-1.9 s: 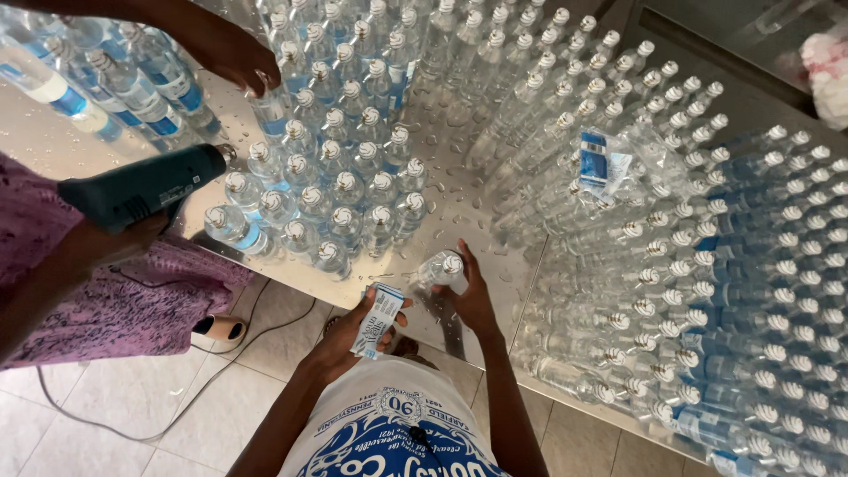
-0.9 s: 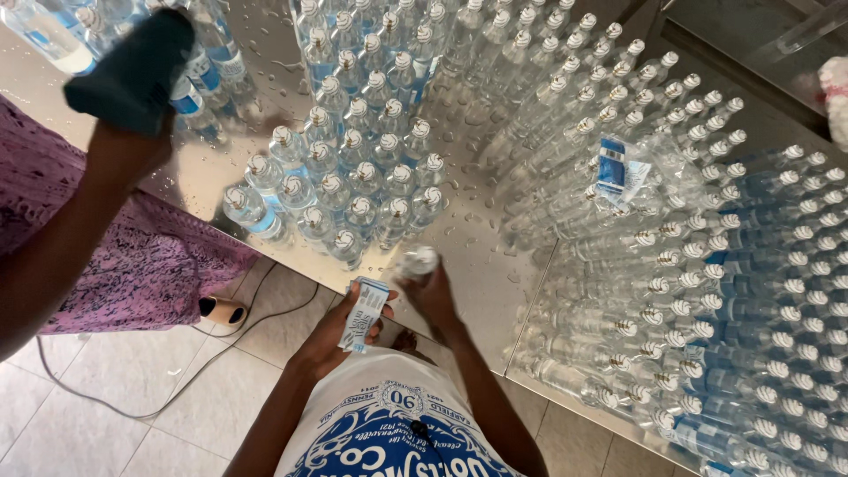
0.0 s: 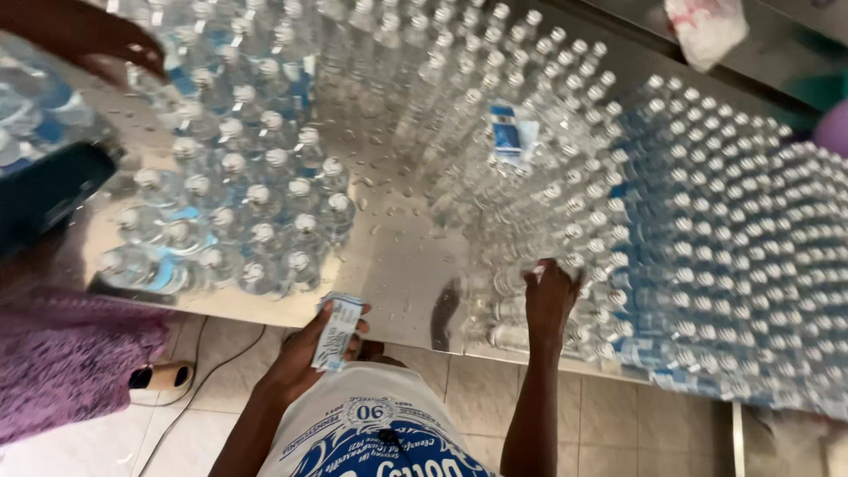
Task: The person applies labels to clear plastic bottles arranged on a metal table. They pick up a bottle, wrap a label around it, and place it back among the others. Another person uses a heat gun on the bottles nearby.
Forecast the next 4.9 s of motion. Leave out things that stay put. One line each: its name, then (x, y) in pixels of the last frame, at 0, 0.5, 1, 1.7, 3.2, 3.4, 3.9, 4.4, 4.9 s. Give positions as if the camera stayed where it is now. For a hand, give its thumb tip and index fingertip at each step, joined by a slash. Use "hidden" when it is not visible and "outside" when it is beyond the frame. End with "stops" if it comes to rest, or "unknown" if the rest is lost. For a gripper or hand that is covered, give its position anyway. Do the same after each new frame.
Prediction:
stack of blue and white labels: (338, 333) (341, 336) (341, 345) (330, 339) (300, 344) (300, 345) (332, 338) (375, 335) (365, 331)
clear plastic bottle: (519, 280) (374, 281) (362, 280) (362, 280) (369, 274) (368, 273) (340, 247) stops
clear plastic bottle: hidden hidden hidden hidden hidden hidden hidden (523, 308) (388, 280)
blue and white sleeve label: hidden hidden hidden (370, 305) (361, 281) (360, 280) hidden hidden hidden
left hand: (330, 305)/(368, 309) (336, 307)/(372, 321) (343, 312)/(369, 332) (324, 303)/(361, 322) (286, 312)/(329, 316) (284, 314)/(327, 316) (326, 307)/(361, 317) (378, 306)/(407, 319) (365, 298)/(399, 319)
right hand: (526, 271)/(535, 267) (381, 280)/(384, 260) (351, 328)/(351, 302) (384, 288)/(376, 273) (355, 298)/(374, 268) (355, 295)/(371, 267) (394, 282)/(408, 252) (521, 299)/(540, 298) (382, 283)/(396, 264)

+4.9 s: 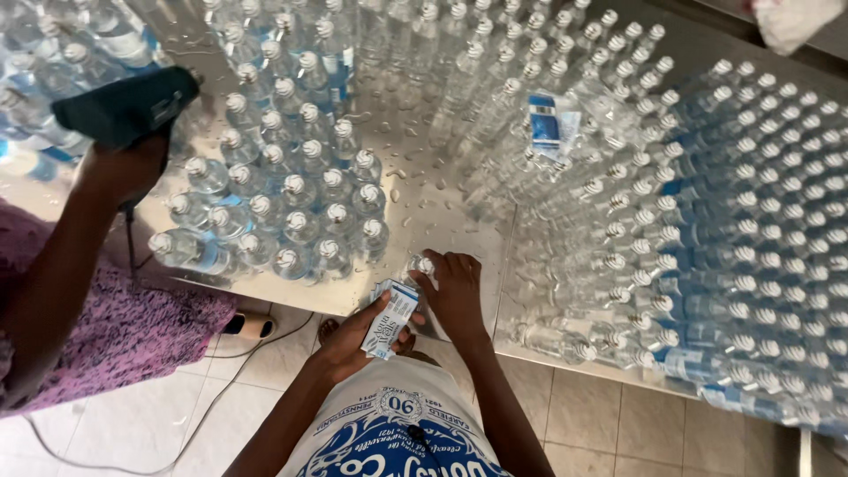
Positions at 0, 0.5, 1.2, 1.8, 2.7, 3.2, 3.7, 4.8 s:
stack of blue and white labels: (390, 319) (384, 328) (369, 318) (356, 319) (339, 322) (332, 325) (348, 316) (387, 317)
clear plastic bottle: (416, 270) (411, 268) (411, 268) (412, 267) (409, 265) (399, 187) (392, 183) (392, 183)
blue and white sleeve label: hidden hidden (412, 267) (414, 267) (404, 269) (398, 197) hidden hidden
left hand: (391, 286)/(424, 309) (390, 301)/(412, 320) (369, 283)/(404, 308) (350, 288)/(385, 302) (330, 292)/(365, 296) (322, 295)/(359, 295) (341, 290)/(375, 291) (383, 285)/(417, 306)
right hand: (410, 273)/(425, 255) (397, 313)/(402, 290) (429, 259)/(427, 250) (408, 288)/(443, 236) (397, 283)/(420, 256) (376, 208)/(401, 191) (480, 260)/(483, 244) (421, 258)/(442, 238)

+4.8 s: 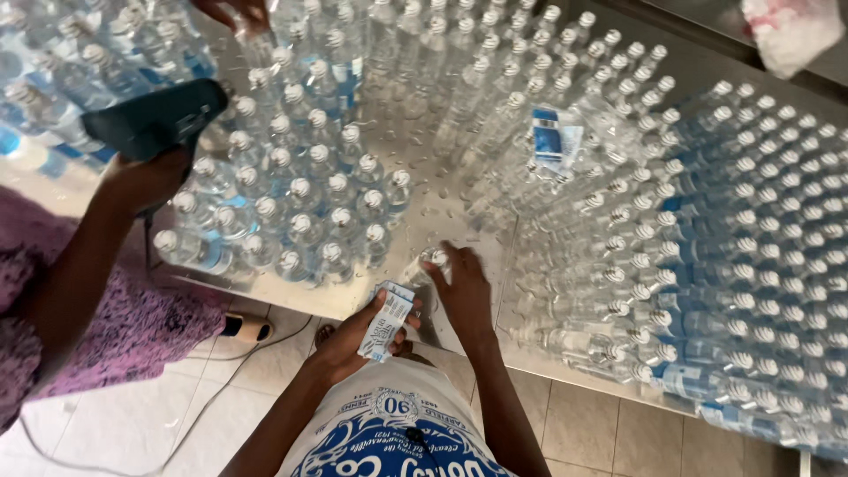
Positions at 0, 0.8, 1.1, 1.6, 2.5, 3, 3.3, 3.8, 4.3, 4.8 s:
stack of blue and white labels: (387, 322) (388, 335) (380, 329) (367, 318) (356, 321) (345, 323) (345, 323) (341, 323) (393, 314) (411, 323)
clear plastic bottle: (427, 265) (423, 268) (423, 268) (423, 268) (422, 268) (421, 267) (411, 244) (399, 223) stops
clear plastic bottle: hidden hidden hidden hidden hidden hidden hidden hidden (582, 344) (501, 302)
blue and white sleeve label: hidden hidden (400, 301) (426, 265) (423, 269) (415, 272) (407, 251) hidden hidden hidden
left hand: (384, 290)/(418, 312) (392, 296)/(419, 326) (383, 290)/(410, 320) (363, 284)/(397, 307) (346, 290)/(385, 300) (334, 293)/(374, 301) (334, 292)/(373, 300) (332, 293)/(371, 299) (395, 283)/(424, 302) (412, 289)/(442, 311)
right hand: (423, 264)/(444, 246) (419, 305)/(417, 290) (401, 310)/(401, 278) (440, 267)/(445, 254) (416, 284)/(442, 246) (408, 285)/(428, 264) (396, 265)/(417, 241) (440, 242)/(462, 222) (590, 346)/(613, 345) (508, 302)/(524, 295)

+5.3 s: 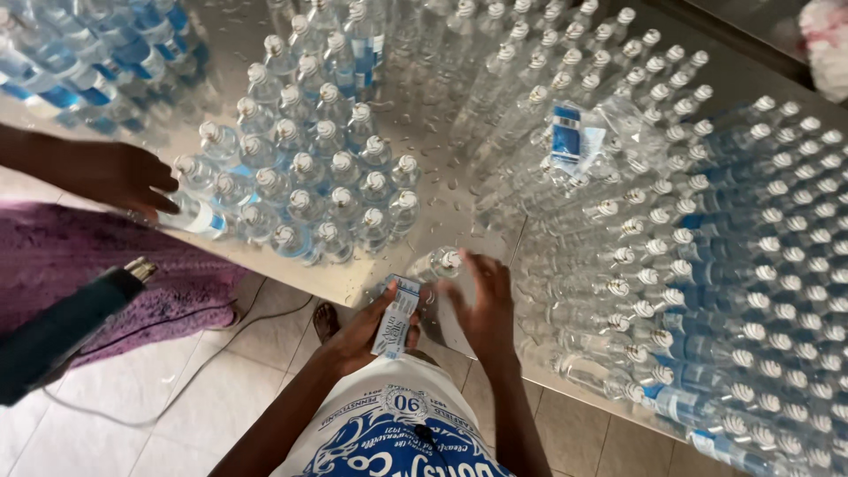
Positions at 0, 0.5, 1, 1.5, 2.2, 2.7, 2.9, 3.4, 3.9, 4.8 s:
stack of blue and white labels: (396, 318) (407, 353) (370, 376) (353, 388) (389, 349) (373, 352) (366, 352) (347, 353) (323, 363) (407, 358)
clear plastic bottle: (436, 265) (436, 265) (436, 265) (436, 265) (436, 265) (439, 267) (435, 267) (430, 265) (361, 255) (359, 256)
blue and white sleeve label: hidden hidden hidden (372, 367) (445, 270) (444, 267) (435, 269) (421, 273) (360, 267) hidden
left hand: (395, 279)/(426, 314) (409, 309)/(436, 335) (383, 338)/(398, 368) (357, 346)/(384, 385) (380, 314)/(422, 326) (356, 319)/(401, 321) (346, 320)/(392, 319) (325, 320)/(373, 318) (302, 331)/(350, 326) (410, 322)/(442, 340)
right hand: (441, 284)/(464, 251) (403, 401)/(409, 300) (384, 358)/(385, 328) (388, 354)/(388, 331) (461, 258)/(456, 247) (437, 289)/(463, 238) (436, 288)/(455, 241) (419, 288)/(435, 261) (346, 281)/(372, 254) (605, 317)/(628, 321)

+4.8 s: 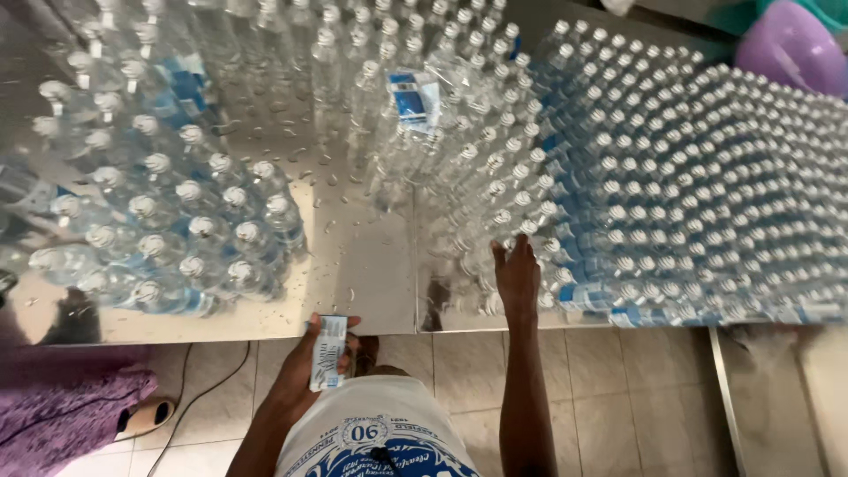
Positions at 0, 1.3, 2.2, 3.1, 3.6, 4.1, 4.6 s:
stack of blue and white labels: (329, 352) (318, 363) (297, 358) (276, 371) (272, 374) (283, 366) (315, 350)
clear plastic bottle: (488, 254) (321, 281) (321, 281) (329, 276) (316, 272) (284, 264) (284, 264)
blue and white sleeve label: hidden (326, 338) (327, 274) (322, 285) (309, 282) hidden hidden
left hand: (316, 317)/(359, 322) (305, 328)/(347, 338) (275, 330)/(321, 323) (248, 345)/(297, 333) (245, 349)/(293, 335) (258, 340)/(303, 327) (299, 321)/(341, 316)
right hand: (494, 243)/(515, 239) (331, 331)/(323, 307) (347, 262)/(339, 253) (324, 299)/(332, 259) (313, 298)/(319, 261) (344, 262)/(353, 233) (471, 220)/(483, 219)

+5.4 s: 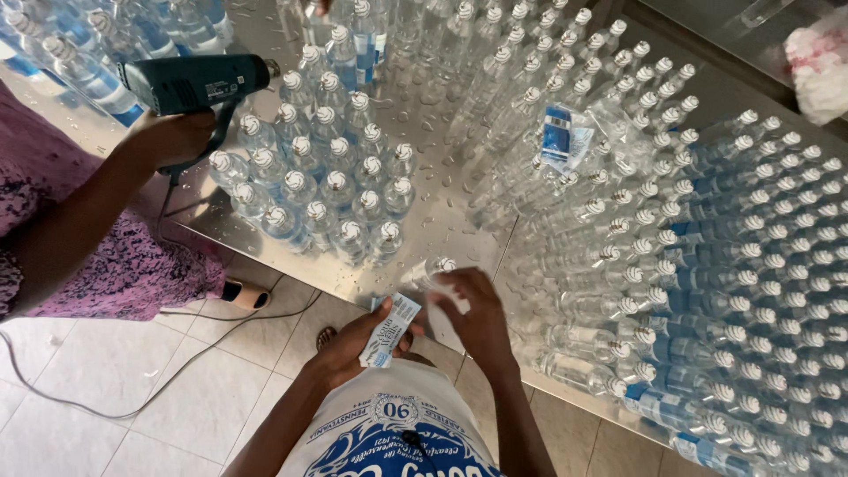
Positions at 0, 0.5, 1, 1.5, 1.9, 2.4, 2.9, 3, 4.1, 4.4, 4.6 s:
stack of blue and white labels: (390, 331) (393, 335) (385, 326) (373, 323) (371, 325) (360, 327) (351, 330) (349, 331) (382, 333) stops
clear plastic bottle: (432, 272) (432, 272) (432, 272) (432, 272) (429, 271) (429, 273) (422, 239) (414, 225) stops
clear plastic bottle: hidden hidden hidden hidden hidden hidden hidden hidden (511, 266) (421, 282) (414, 281)
blue and white sleeve label: hidden (405, 318) (441, 275) (439, 270) (434, 268) (422, 276) (416, 245) (411, 234) hidden hidden hidden
left hand: (389, 296)/(420, 324) (398, 295)/(427, 325) (383, 291)/(414, 309) (368, 289)/(401, 302) (365, 291)/(398, 304) (355, 294)/(390, 305) (339, 297)/(377, 303) (338, 298)/(376, 304) (377, 301)/(412, 311) (381, 293)/(419, 322) (377, 293)/(415, 333)
right hand: (428, 298)/(438, 277) (420, 309)/(419, 287) (457, 268)/(456, 256) (460, 286)/(459, 264) (426, 288)/(452, 243) (420, 290)/(440, 263) (405, 259)/(430, 238) (400, 252)/(419, 229) (519, 257)/(538, 258) (416, 281)/(436, 267) (408, 286)/(432, 257)

